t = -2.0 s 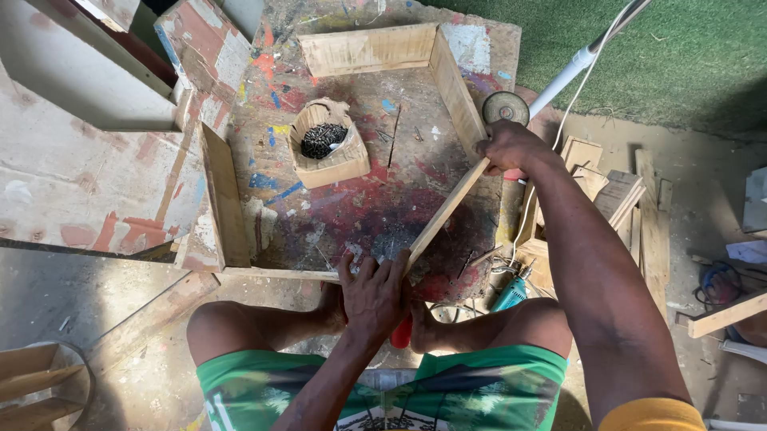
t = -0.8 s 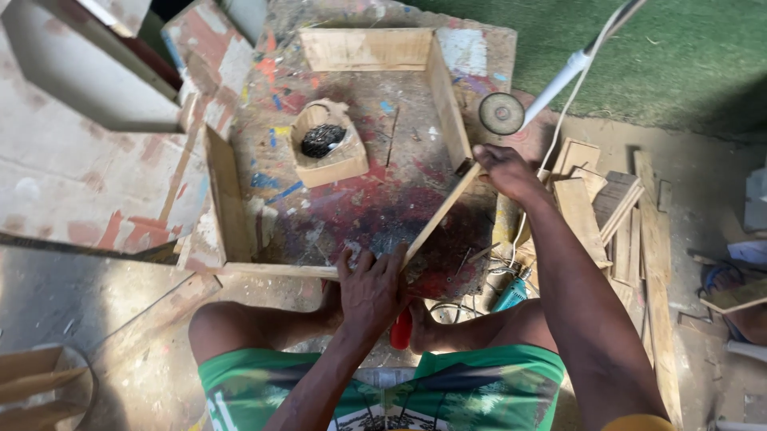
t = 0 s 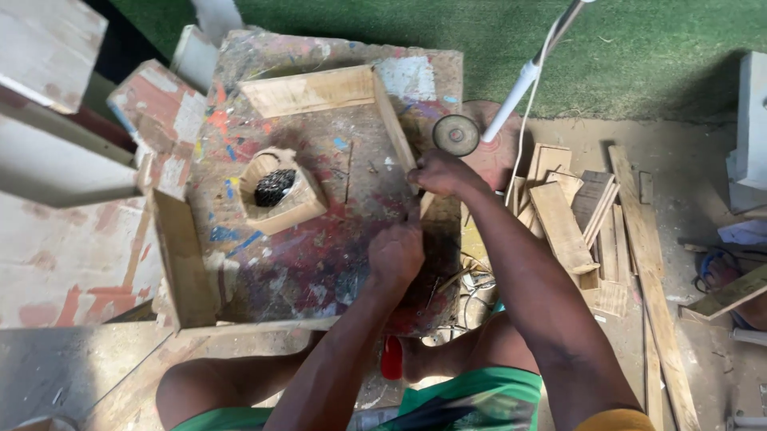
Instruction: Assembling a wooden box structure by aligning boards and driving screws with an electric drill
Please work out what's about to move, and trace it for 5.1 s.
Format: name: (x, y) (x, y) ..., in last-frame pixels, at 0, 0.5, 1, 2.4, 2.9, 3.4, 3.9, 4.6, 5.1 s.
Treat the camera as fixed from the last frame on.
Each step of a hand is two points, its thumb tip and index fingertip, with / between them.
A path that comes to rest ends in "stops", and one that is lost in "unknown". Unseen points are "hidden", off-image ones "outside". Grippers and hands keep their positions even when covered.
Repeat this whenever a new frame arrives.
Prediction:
three-board wooden frame section: (425, 204) (416, 207) (419, 205) (429, 192) (395, 248) (389, 260) (386, 261) (389, 254) (393, 251)
left hand: (406, 232)/(403, 231) (407, 239)/(400, 214) (424, 210)/(417, 188) (431, 209)/(421, 156) (341, 315)/(351, 253) (356, 321)/(358, 300) (359, 316)/(353, 307) (355, 313)/(352, 311) (366, 315)/(350, 319)
right hand: (403, 178)/(422, 188) (419, 168)/(430, 188) (437, 189)/(430, 187) (429, 184)/(430, 175) (428, 179)/(429, 162) (409, 193)/(408, 182) (413, 197)/(404, 182) (402, 194)/(436, 140) (425, 175)/(419, 159)

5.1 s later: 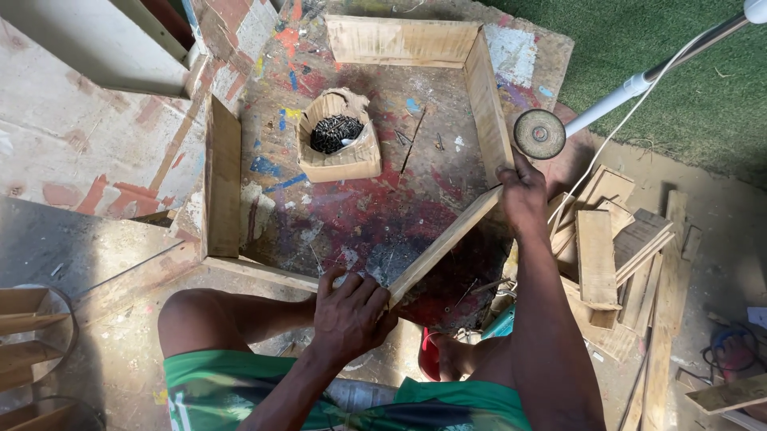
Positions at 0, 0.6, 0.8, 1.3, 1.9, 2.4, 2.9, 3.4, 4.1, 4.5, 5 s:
two-board wooden corner section: (488, 108) (487, 112) (485, 112) (487, 117) (486, 123) (486, 120) (487, 125) (486, 112) stops
left hand: (399, 303)/(380, 302) (395, 298)/(379, 302) (391, 295)/(378, 304) (383, 296)/(375, 302) (397, 306)/(387, 301) (387, 300)/(383, 301) (393, 300)/(391, 303) (395, 300)/(388, 304) (396, 304)/(389, 300) (391, 301)/(387, 303) (392, 300)/(385, 305)
right hand: (502, 170)/(497, 150) (505, 175)/(502, 165) (497, 179)/(494, 169) (502, 178)/(497, 166) (500, 173)/(496, 168) (503, 172)/(500, 170) (504, 170)/(499, 169) (503, 171)/(497, 172) (506, 170)/(497, 180) (502, 170)/(515, 167) (506, 173)/(499, 188)

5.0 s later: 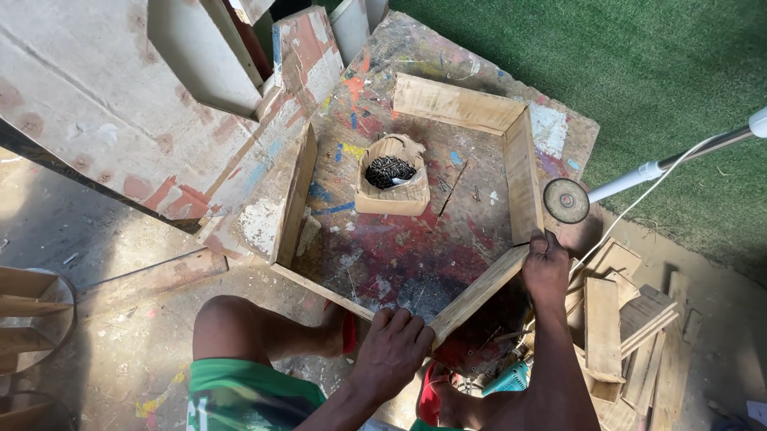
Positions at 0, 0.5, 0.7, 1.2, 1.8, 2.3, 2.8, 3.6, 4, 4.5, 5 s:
left hand: (426, 334)/(419, 339) (424, 334)/(421, 334) (427, 335)/(421, 335) (423, 340)/(419, 334) (424, 340)/(421, 333) (417, 327)/(414, 326) stops
right hand: (540, 232)/(530, 245) (540, 229)/(538, 230) (541, 230)/(534, 233) stops

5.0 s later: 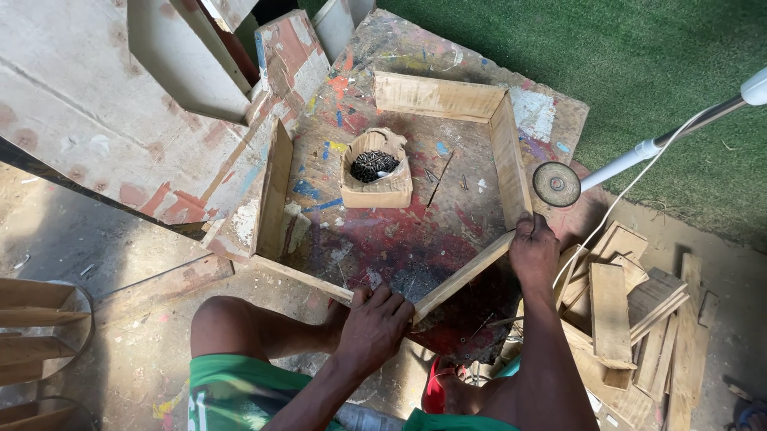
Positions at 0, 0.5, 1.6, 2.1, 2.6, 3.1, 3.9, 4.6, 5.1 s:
three-board wooden frame section: (464, 275) (468, 275) (459, 277) (463, 279) (464, 280) (468, 271) (468, 271) (471, 267) (497, 253)
two-board wooden corner section: (509, 159) (510, 157) (505, 154) (506, 154) (508, 158) (514, 159) (514, 156) (518, 159) (530, 161)
left hand: (410, 315)/(405, 312) (410, 317)/(407, 315) (418, 288)/(399, 305) (412, 309)/(402, 314) (403, 326)/(406, 318) (410, 313)/(408, 310) (416, 314)/(410, 309) (413, 328)/(417, 299) (495, 286)/(493, 245)
right hand: (529, 214)/(521, 221) (529, 215)/(525, 226) (524, 215)/(518, 229) (525, 215)/(521, 230) (526, 215)/(521, 227) (530, 214)/(526, 220) (528, 214)/(527, 220) (545, 202)/(538, 205) (601, 330)/(575, 315)

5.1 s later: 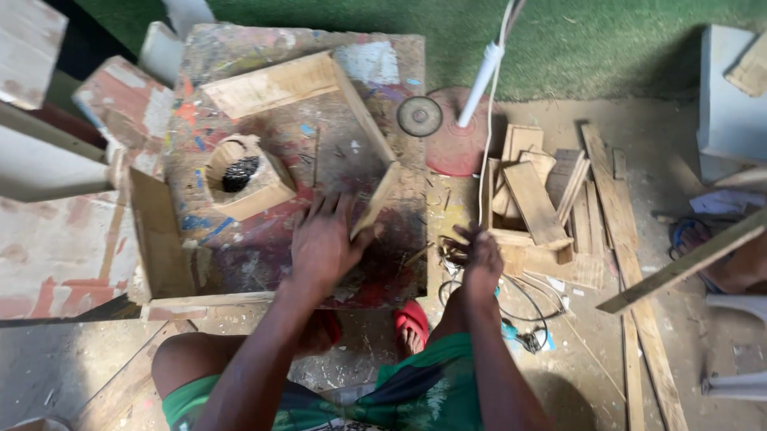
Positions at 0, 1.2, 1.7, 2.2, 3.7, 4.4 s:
three-board wooden frame section: (375, 204) (367, 231) stops
teal electric drill: hidden (484, 293) (484, 283) (564, 328) (569, 258) (562, 242)
right hand: (481, 228)/(463, 226) (478, 327)/(501, 311) (472, 312)/(500, 297) (559, 331)/(562, 306) (564, 318)/(544, 265) (554, 303)/(533, 254)

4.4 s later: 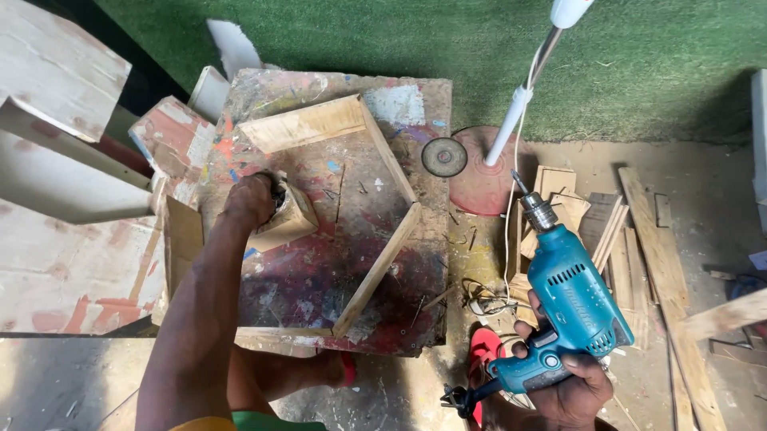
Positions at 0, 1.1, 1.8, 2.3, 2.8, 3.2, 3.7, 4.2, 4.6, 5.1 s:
teal electric drill: (573, 293) (516, 302) (511, 315) (508, 319) (509, 319) (510, 317) (513, 315) (497, 325) (495, 331) (532, 307)
left hand: (264, 200)/(262, 191) (381, 173)/(384, 155) (399, 189)/(398, 189) (403, 186)/(402, 186) (401, 193)/(400, 191) (399, 196)/(401, 194) (356, 213)/(349, 204) (478, 264)/(472, 253) (483, 262)/(459, 269) (387, 175)/(387, 165)
right hand: (567, 359)/(547, 303) (519, 370)/(490, 327) (516, 388)/(495, 355) (519, 396)/(480, 344) (517, 392)/(487, 350) (516, 388)/(488, 343) (522, 390)/(491, 350) (510, 384)/(480, 360) (502, 391)/(482, 375) (536, 380)/(512, 348)

